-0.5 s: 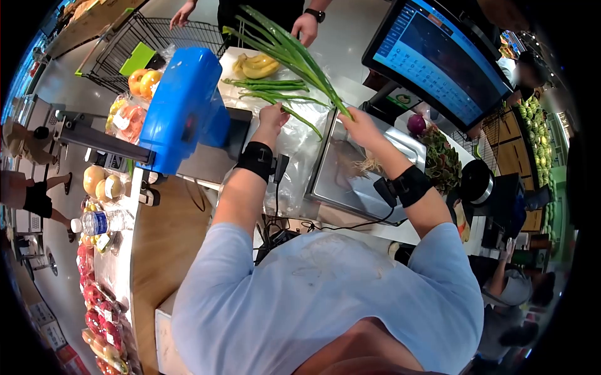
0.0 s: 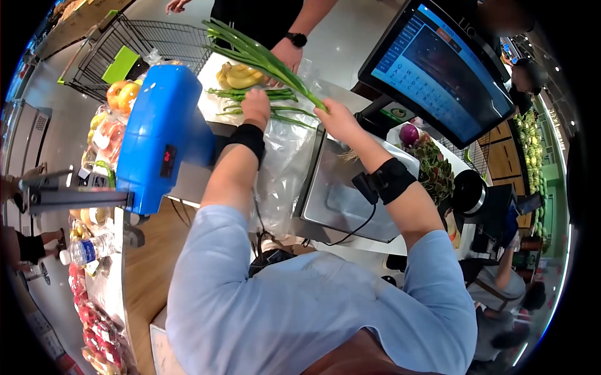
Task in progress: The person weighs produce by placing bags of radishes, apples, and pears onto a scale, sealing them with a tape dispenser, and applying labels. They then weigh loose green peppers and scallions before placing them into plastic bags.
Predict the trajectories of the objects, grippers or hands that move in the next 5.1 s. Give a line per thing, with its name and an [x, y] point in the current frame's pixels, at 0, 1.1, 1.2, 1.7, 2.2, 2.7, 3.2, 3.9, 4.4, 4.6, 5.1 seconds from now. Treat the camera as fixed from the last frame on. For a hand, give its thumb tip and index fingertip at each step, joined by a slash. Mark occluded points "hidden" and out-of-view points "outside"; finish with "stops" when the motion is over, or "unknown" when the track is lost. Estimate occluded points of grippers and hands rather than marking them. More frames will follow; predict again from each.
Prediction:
bunch of scallions: [279, 71] [252, 85] [243, 87] [250, 111] stops
bunch of long green peppers: [263, 101] [261, 115] [261, 115] [279, 166] [392, 195] [374, 193] [363, 185] stops
crumpled clear plastic bag: hidden hidden hidden hidden hidden hidden [265, 119] [218, 254] outside hidden hidden
left hand: [262, 104]/[259, 96] [267, 113]/[267, 110] [270, 112]/[270, 110] [295, 157]/[295, 153] [404, 201]/[406, 197] [380, 215]/[387, 190] [268, 108]/[254, 97] [237, 272]/[222, 247] [192, 360]/outside [192, 338]/[194, 343] [270, 210]/[263, 196]
right hand: [315, 110]/[321, 111] [293, 96]/[293, 92] [290, 97]/[290, 92] [330, 102]/[323, 83] [457, 226]/[456, 217] [433, 231]/[430, 226] [400, 222]/[398, 216] [239, 252]/[222, 244] [265, 276]/[247, 273] [283, 275]/[277, 271] [384, 194]/[384, 181]

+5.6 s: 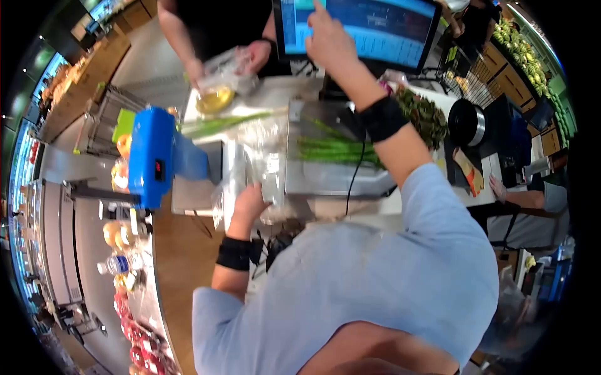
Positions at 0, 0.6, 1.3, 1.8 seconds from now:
clear plastic produce bag: [265, 169] [265, 180] [222, 167] [235, 198]
left hand: [269, 201]/[259, 187] [270, 216]/[267, 207] [233, 181]/[236, 184] [236, 207]/[242, 211]
right hand: [313, 36]/[314, 23] [318, 87]/[321, 78] [242, 212]/[243, 178] [248, 221]/[264, 212]

